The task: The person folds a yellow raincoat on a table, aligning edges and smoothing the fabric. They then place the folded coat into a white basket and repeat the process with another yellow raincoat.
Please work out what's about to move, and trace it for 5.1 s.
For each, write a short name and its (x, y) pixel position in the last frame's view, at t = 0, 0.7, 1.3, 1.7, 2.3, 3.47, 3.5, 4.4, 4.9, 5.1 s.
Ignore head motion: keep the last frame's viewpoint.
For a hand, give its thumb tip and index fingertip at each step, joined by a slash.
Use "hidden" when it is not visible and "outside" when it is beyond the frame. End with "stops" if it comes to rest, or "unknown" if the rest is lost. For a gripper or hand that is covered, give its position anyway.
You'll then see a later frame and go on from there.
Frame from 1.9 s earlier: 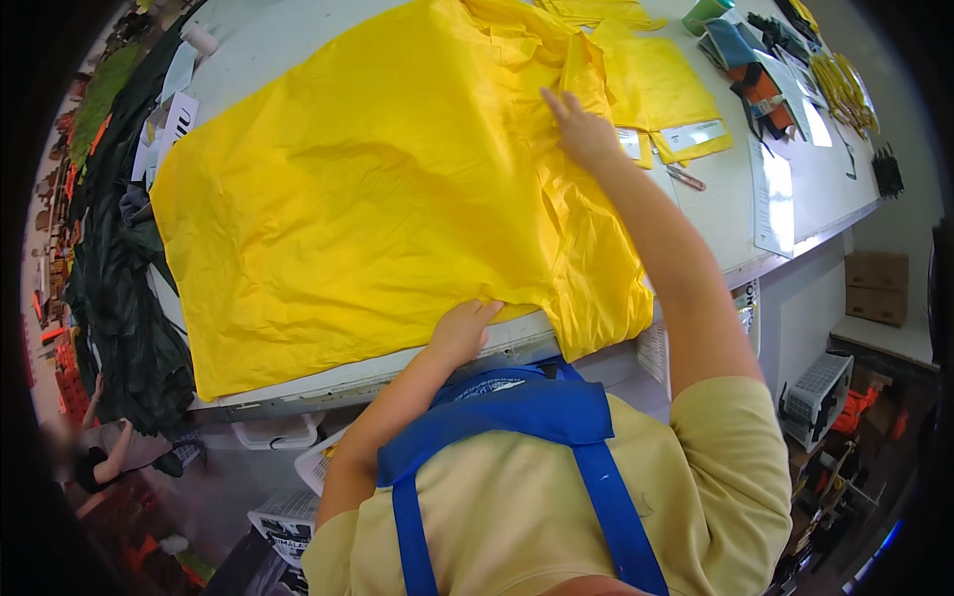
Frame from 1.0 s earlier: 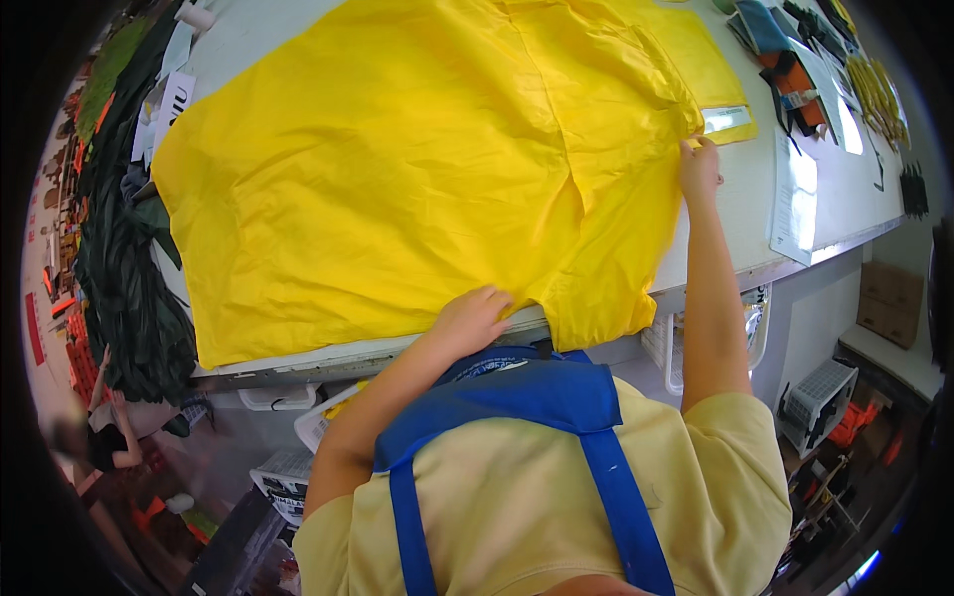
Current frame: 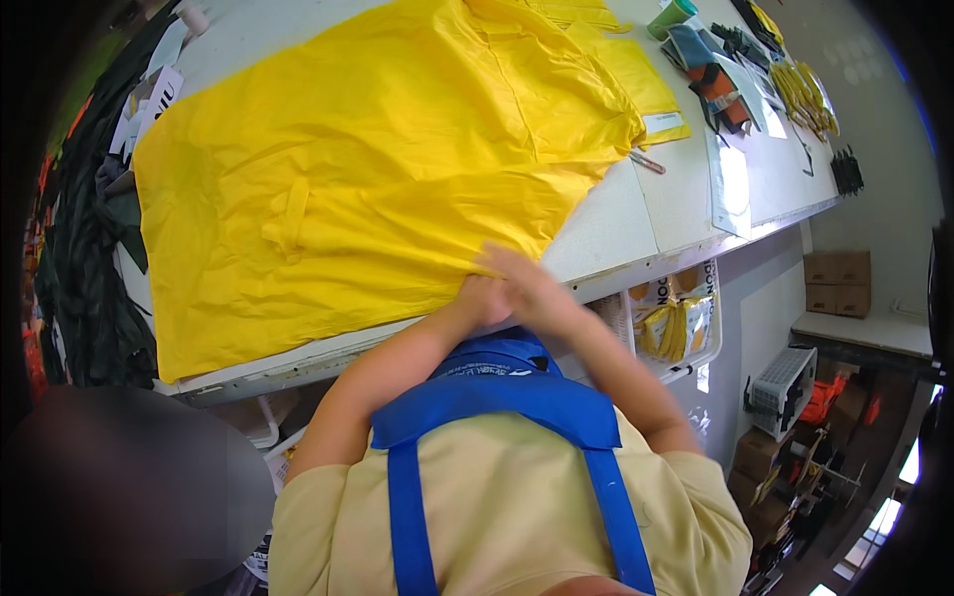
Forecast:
yellow raincoat: (380, 186) (391, 179) (337, 194) (291, 215) (302, 202) (376, 182) (375, 184) (361, 192) stops
small thread snips: (647, 162) (647, 162) (647, 162) (647, 162) (647, 162) (509, 229) (511, 229) (488, 227) (633, 167) (648, 195)
left hand: (517, 304)/(521, 277) (449, 294)/(455, 304) (294, 264)/(281, 263) (342, 283)/(336, 283) (355, 272)/(355, 243) (441, 224)/(449, 203) (439, 224)/(447, 202) (423, 234)/(435, 211) (369, 249)/(385, 216) (353, 254)/(378, 224)
right hand: (516, 282)/(494, 250) (605, 140)/(605, 131) (339, 258)/(341, 249) (331, 220)/(320, 225) (415, 160)/(383, 171) (484, 234)/(473, 214) (483, 233)/(475, 215) (486, 238)/(485, 211) (623, 170)/(633, 168) (583, 171)/(596, 157)

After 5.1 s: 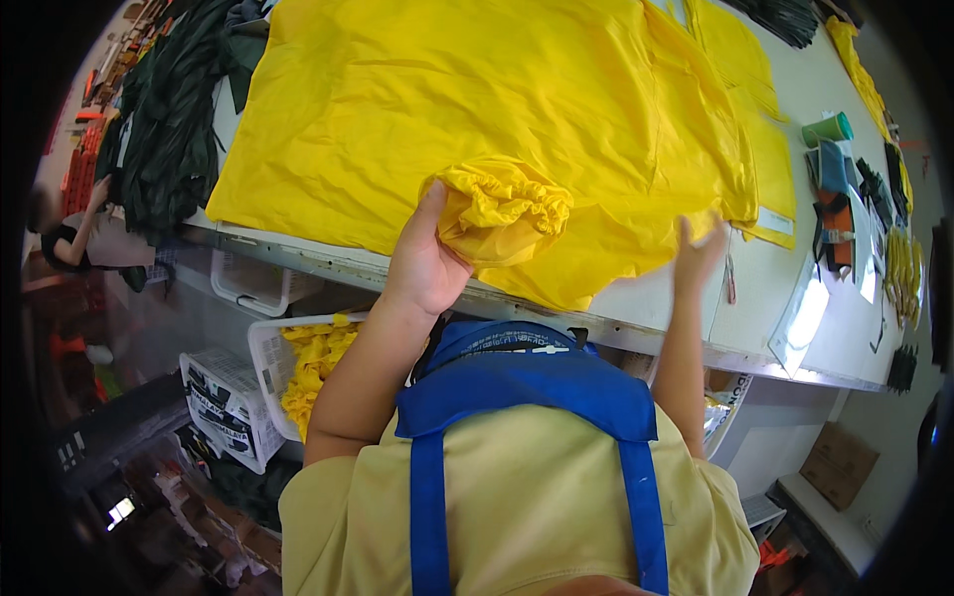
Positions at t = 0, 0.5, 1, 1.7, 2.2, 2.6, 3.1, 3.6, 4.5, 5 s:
yellow raincoat: (477, 134) (452, 135) (459, 156) (461, 151) (443, 142) (423, 147) (403, 140) (403, 153) (459, 125) (505, 143)
left hand: (437, 186)/(474, 172) (477, 253)/(496, 231) (318, 186)/(324, 193) (347, 171)/(348, 178) (334, 184)/(331, 182) (275, 219)/(264, 229) (246, 205)/(246, 196) (234, 260)/(212, 250) (422, 152)/(426, 115) unknown
right hand: (685, 226)/(702, 220) (523, 199)/(528, 185) (572, 287)/(562, 254) (671, 179)/(689, 174) unknown

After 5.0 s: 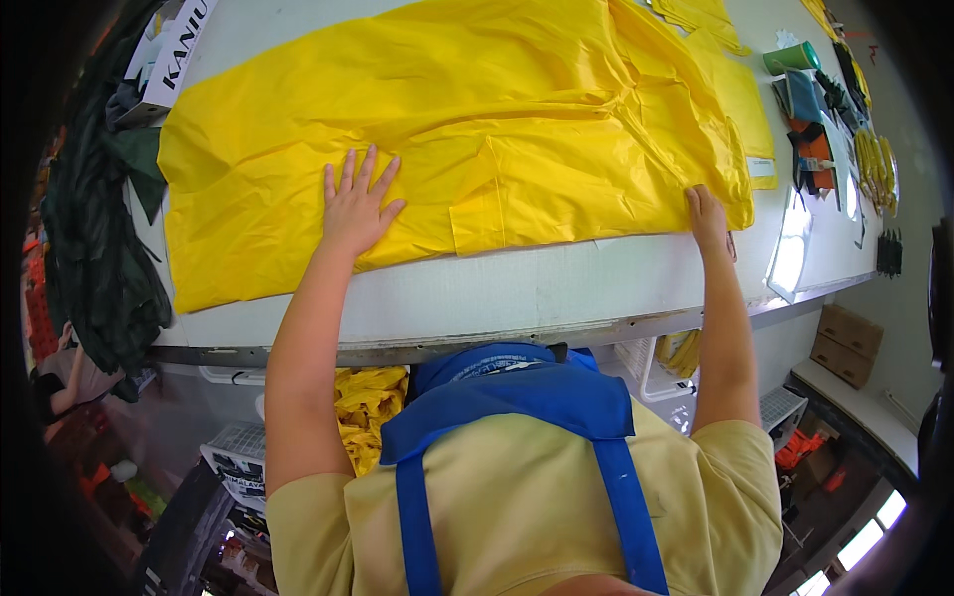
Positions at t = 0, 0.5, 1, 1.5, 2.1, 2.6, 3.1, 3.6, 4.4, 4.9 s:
yellow raincoat: (455, 149) (449, 196) (459, 182) (448, 181) (361, 215) (337, 216) (336, 213) (333, 222) (321, 212) (326, 211)
right hand: (696, 195)/(703, 194) (687, 132)/(695, 112) (579, 49)/(573, 45) outside (598, 58)/(613, 36) (603, 61)/(617, 41) stops

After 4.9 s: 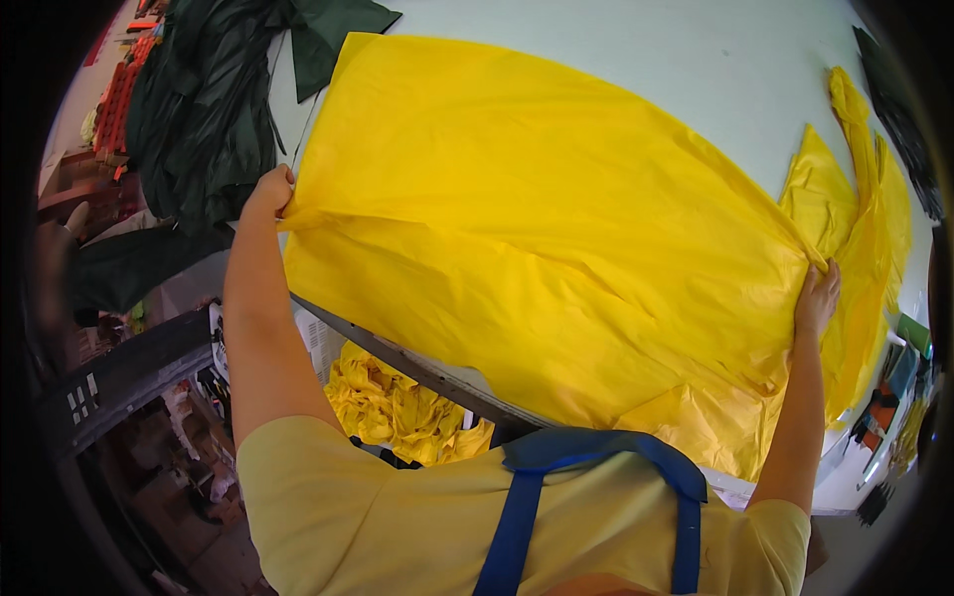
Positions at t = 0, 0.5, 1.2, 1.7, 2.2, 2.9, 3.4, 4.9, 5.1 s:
yellow raincoat: (537, 246) (609, 268) (572, 304) (649, 333) (664, 321) (709, 364) (689, 359) (648, 428) (661, 450)
left hand: (287, 187)/(294, 174) (498, 298)/(508, 266) (314, 285)/(284, 274) (478, 286)/(465, 234) (785, 349)/(811, 324) (733, 397)/(744, 381) (711, 261)/(709, 239) (681, 479)/(720, 402) (698, 512)/(748, 474)
right hand: (815, 268)/(833, 260) (805, 291)/(833, 275) (703, 425)/(729, 406) (696, 448)/(710, 426) (857, 231)/(864, 234) (777, 391)/(814, 359) (791, 422)/(796, 416) (738, 467)/(769, 394) (744, 465)/(777, 418)

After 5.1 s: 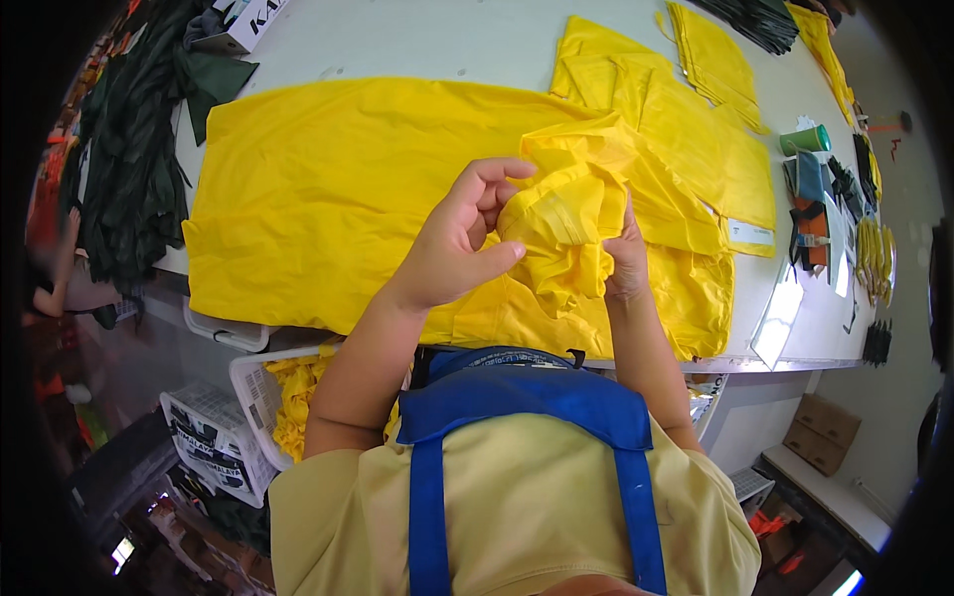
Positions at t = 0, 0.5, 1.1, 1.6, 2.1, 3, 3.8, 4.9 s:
yellow raincoat: (455, 221) (474, 215) (429, 207) (403, 191) (427, 190) (414, 211) (454, 282) (465, 277)
left hand: (525, 254)/(533, 178) (410, 159)/(415, 137) (394, 183)/(364, 182) (332, 161)/(326, 153) (358, 99)/(348, 105) (347, 94)/(356, 88) (356, 330)/(353, 304) (453, 262)/(442, 226)
right hand: (594, 235)/(599, 182) (528, 218)/(542, 191) (622, 133)/(619, 117) (611, 122)/(611, 120) (607, 122)/(610, 120) (647, 137)/(645, 128) (609, 332)/(607, 320) (595, 286)/(609, 235)

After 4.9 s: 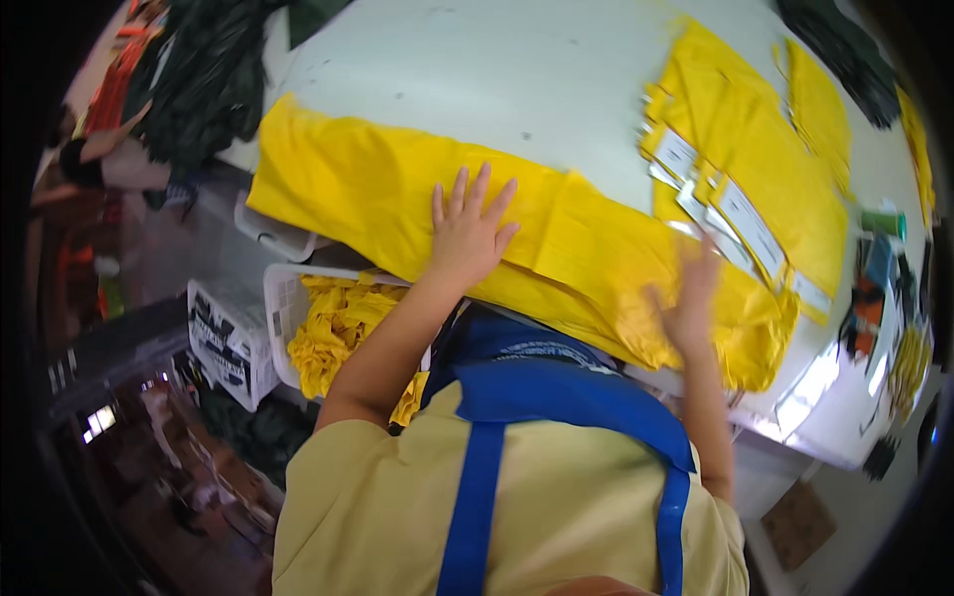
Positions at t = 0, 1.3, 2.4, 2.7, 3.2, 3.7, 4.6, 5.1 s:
yellow raincoat: (522, 238) (383, 194) (417, 202) (434, 212) (446, 211) (594, 232) (688, 302) (685, 304)
left hand: (513, 221)/(512, 181) (251, 165)/(259, 156) (280, 161)/(249, 151) (294, 221)/(298, 216) (265, 205)/(273, 186) (639, 329)/(658, 309) (520, 319)/(551, 292) (586, 196)/(575, 178)
right hand: (649, 288)/(677, 239) (542, 277)/(548, 243) (534, 285)/(540, 250) (527, 269)/(537, 230) (412, 257)/(439, 202) (605, 274)/(594, 242) (791, 363)/(787, 339) (793, 349)/(783, 337)

